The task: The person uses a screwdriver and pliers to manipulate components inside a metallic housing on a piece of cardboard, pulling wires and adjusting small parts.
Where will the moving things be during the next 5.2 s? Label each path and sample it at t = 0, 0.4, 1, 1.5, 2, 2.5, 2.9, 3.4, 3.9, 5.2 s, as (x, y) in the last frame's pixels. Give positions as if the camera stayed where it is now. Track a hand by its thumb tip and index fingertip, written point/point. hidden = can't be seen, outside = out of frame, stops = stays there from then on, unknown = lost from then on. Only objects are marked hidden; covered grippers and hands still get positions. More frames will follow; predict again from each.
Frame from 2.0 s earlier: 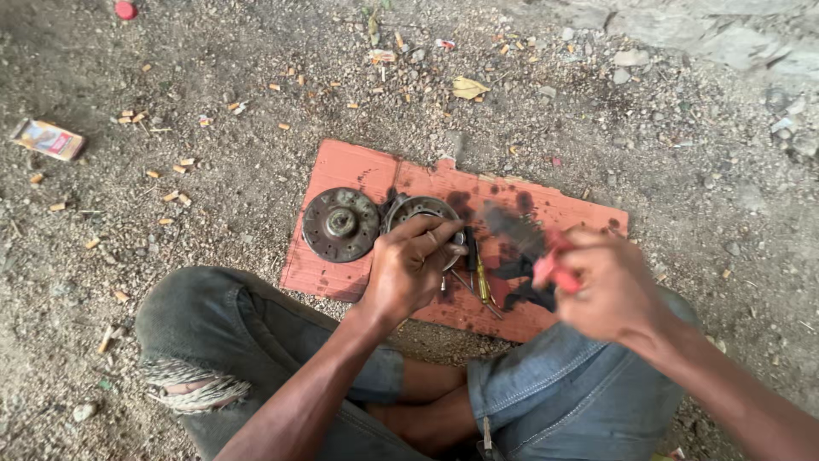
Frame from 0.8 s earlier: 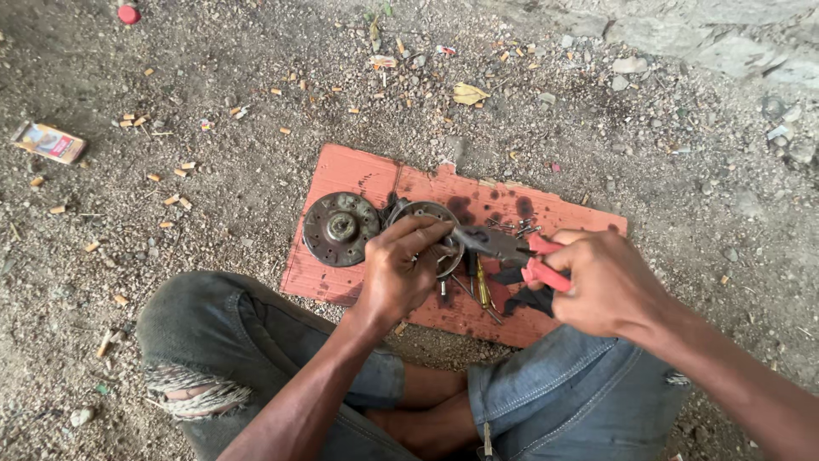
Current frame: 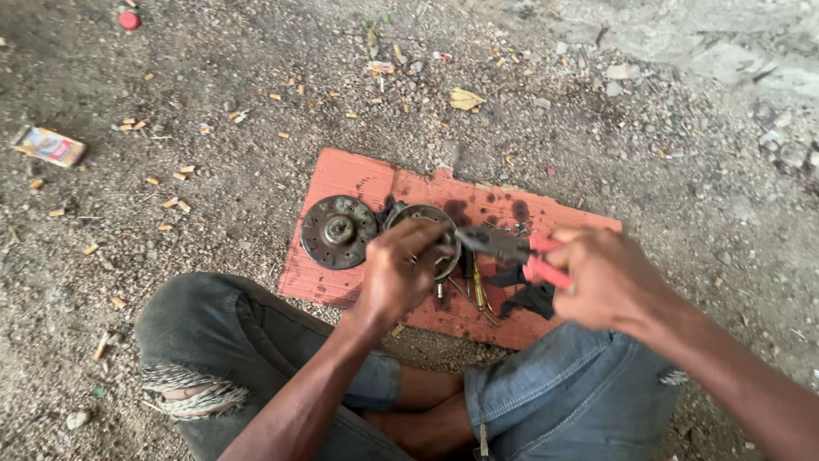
red-handled pliers: (518, 251) (510, 230) (511, 239) stops
yellow-handled screwdriver: (479, 287) (479, 287) (495, 259) (497, 246) (498, 238) (509, 226) (510, 228) (510, 228) (509, 231) (530, 200)
left hand: (440, 238)/(451, 218) (434, 241)/(441, 241) (436, 236)/(442, 241) (447, 238)/(431, 242) (443, 244)/(426, 242) (442, 242)/(432, 235) (449, 232)/(440, 227) (437, 229)/(438, 226) (450, 244)/(450, 220) (451, 239)/(451, 227)
right hand: (573, 282)/(545, 280) (528, 261)/(513, 249) (486, 273)/(489, 256) (485, 254)/(489, 253) (473, 251)/(469, 242) (478, 239)/(477, 232) (480, 241)/(479, 233) (481, 244)/(481, 233) (478, 248)/(480, 236) (489, 217)/(501, 182)

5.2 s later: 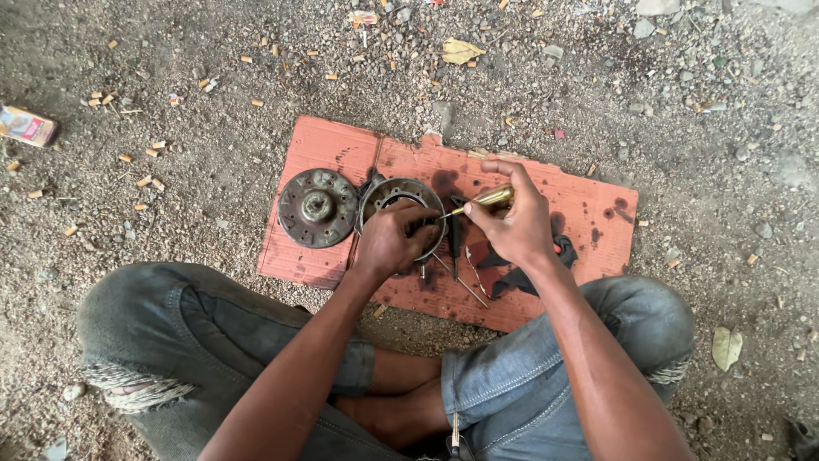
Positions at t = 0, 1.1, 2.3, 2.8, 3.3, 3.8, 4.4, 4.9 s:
yellow-handled screwdriver: (486, 201) (482, 207) (479, 196) (480, 194) (475, 195) (459, 177) (399, 179) (410, 204)
left hand: (433, 230)/(434, 215) (437, 237)/(432, 218) (437, 233)/(432, 219) (436, 235)/(432, 217) (439, 235)/(434, 209) (448, 212)/(449, 180) (412, 196)/(406, 193) (431, 240)/(433, 229)
right hand: (468, 208)/(483, 168) (466, 214)/(484, 169) (456, 201)/(478, 159) (454, 201)/(473, 159) (452, 205)/(472, 164) (445, 202)/(456, 153) (436, 247)/(447, 229) (450, 229)/(446, 222)

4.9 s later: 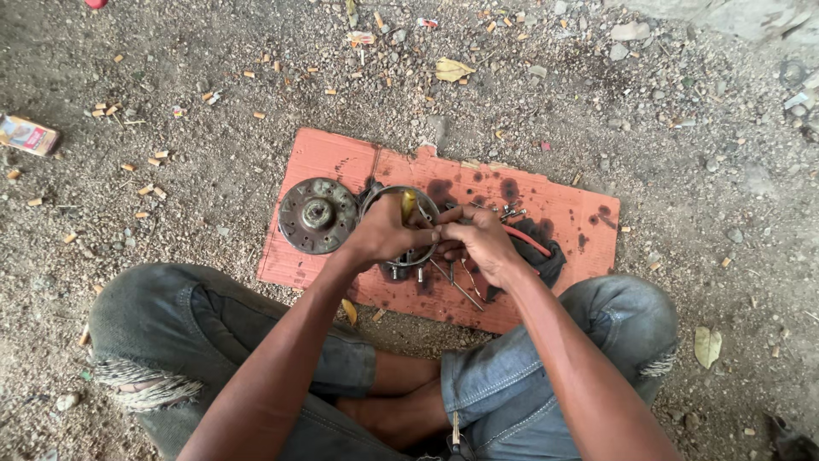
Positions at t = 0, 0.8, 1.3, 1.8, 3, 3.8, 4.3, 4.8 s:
red-handled pliers: (514, 234) (514, 234) (514, 234) (514, 234) (514, 234) (514, 234) (467, 240) (453, 245)
yellow-handled screwdriver: (408, 206) (397, 213) (380, 199) (366, 195) (370, 213) (375, 216) (381, 219) (380, 220)
left hand: (429, 239)/(430, 229) (391, 238)/(387, 230) (403, 212)/(384, 219) (378, 207)/(379, 201) (386, 225)/(386, 215) (391, 228)/(389, 217) (393, 231)/(392, 226) (390, 235)/(390, 223)
right hand: (446, 230)/(441, 224) (427, 245)/(427, 237) (438, 243)/(439, 232) (434, 252)/(434, 239) (482, 250)/(484, 240) (483, 251)/(484, 238) (482, 250)/(500, 225) (484, 240)/(502, 231)

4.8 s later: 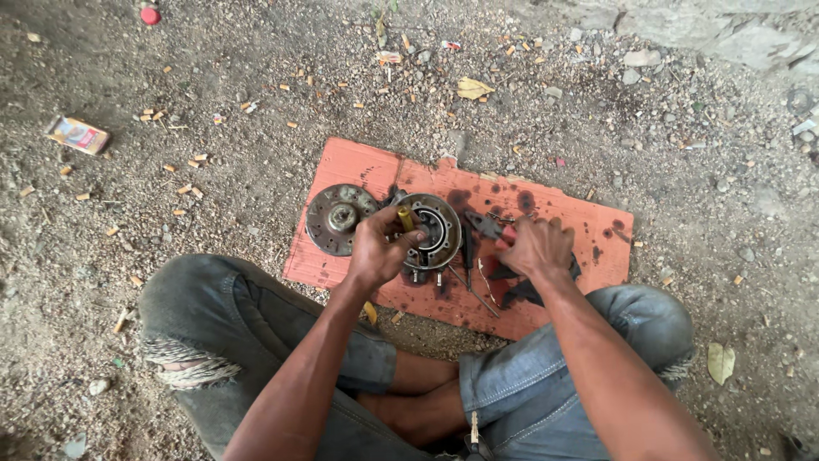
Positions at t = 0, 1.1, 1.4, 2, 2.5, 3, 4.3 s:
red-handled pliers: (496, 232) (443, 209) (502, 224) (532, 202) (529, 203) (513, 207) (499, 215)
yellow-handled screwdriver: (407, 222) (396, 210) (400, 220) (424, 237) (413, 229) (394, 207) (403, 212)
left hand: (417, 236)/(416, 225) (406, 223)/(407, 218) (412, 242)/(403, 221) (418, 257)/(416, 234) (413, 251)/(411, 237) (407, 216)/(407, 206) (413, 225)/(415, 218)
right hand: (501, 246)/(518, 238) (472, 223)/(471, 193) (491, 252)/(500, 228) (488, 247)/(501, 225) (487, 249)/(501, 222) (485, 250)/(498, 223) (487, 256)/(497, 233)

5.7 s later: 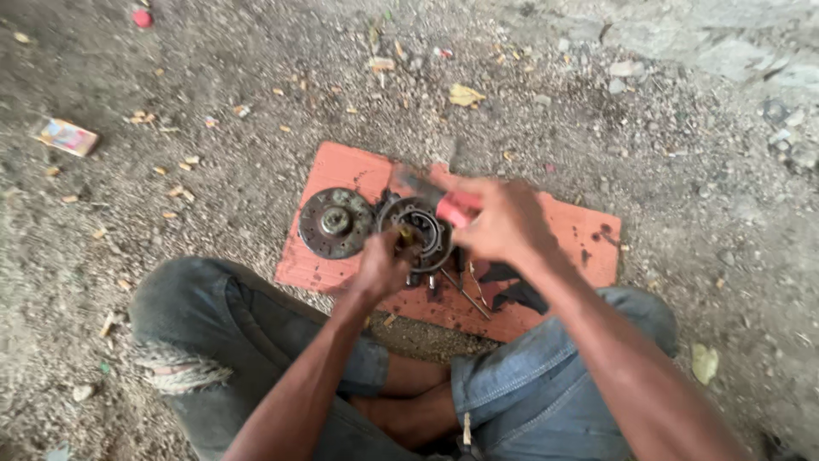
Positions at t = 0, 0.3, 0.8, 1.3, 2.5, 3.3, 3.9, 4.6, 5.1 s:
red-handled pliers: (442, 200) (492, 193) (501, 217) stops
yellow-handled screwdriver: (407, 237) (372, 201) (396, 214) (404, 220) (396, 222) (397, 220) (431, 232) (432, 220) (410, 217)
small metal piece: hidden hidden hidden hidden hidden hidden hidden (463, 216) (433, 203)
left hand: (408, 248)/(419, 238) (385, 205)/(389, 206) (409, 226)/(413, 219) (413, 234)/(414, 226) (412, 232)/(396, 236) (419, 224)/(400, 239) (449, 240)/(439, 250) (457, 222)/(461, 227) (428, 215)/(433, 199)
right hand: (450, 229)/(441, 196) (491, 233)/(504, 183) (490, 252)/(506, 213) (486, 253)/(502, 211) (495, 250)/(496, 223) (440, 273)/(443, 262) (457, 231)/(449, 213) (479, 213)/(478, 193) (495, 236)/(498, 222)

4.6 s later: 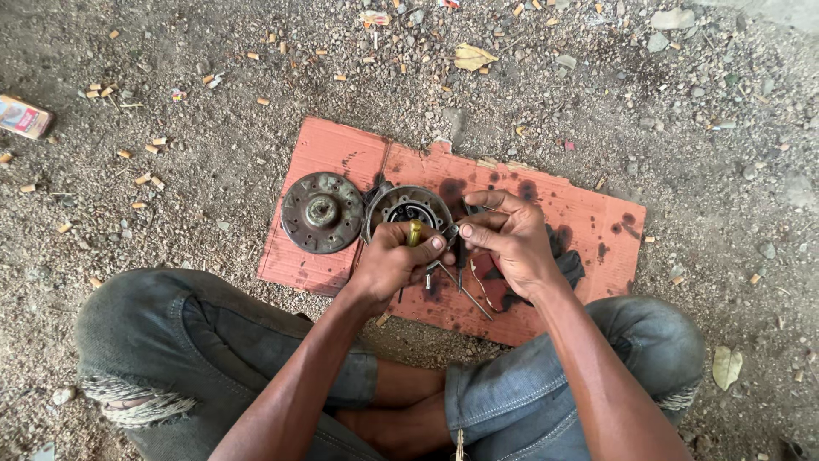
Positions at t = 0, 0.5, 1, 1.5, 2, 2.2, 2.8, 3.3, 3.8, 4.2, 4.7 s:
yellow-handled screwdriver: (413, 236) (388, 230) hidden hidden hidden hidden hidden hidden (366, 276) stops
red sandpaper piece with beige back: (485, 269) (485, 269) (474, 262) (484, 256) (465, 235) (465, 234) (469, 232) (463, 251) (457, 254) (457, 263) (453, 268)
small metal piece: (449, 233) (415, 214) (376, 202) (421, 236) (431, 250) (426, 242) (435, 240) (438, 247) (439, 241) hidden hidden
left hand: (441, 241)/(446, 247) (408, 230)/(416, 209) (402, 215)/(400, 216) (404, 234)/(426, 218) (421, 235)/(437, 237) (413, 223)/(435, 230) (424, 244)/(441, 230) (429, 245)/(443, 235) (431, 249)/(444, 240) (435, 254)/(450, 245) (429, 250)/(440, 233)
right hand: (469, 229)/(468, 203) (490, 246)/(495, 227) (485, 282)/(485, 260) (479, 253)/(484, 239) (456, 241)/(455, 225) (458, 238)/(458, 224) (454, 246)/(451, 217) (458, 237)/(451, 234) (451, 230)/(452, 238) (451, 231)/(455, 237) (442, 234)/(448, 241)

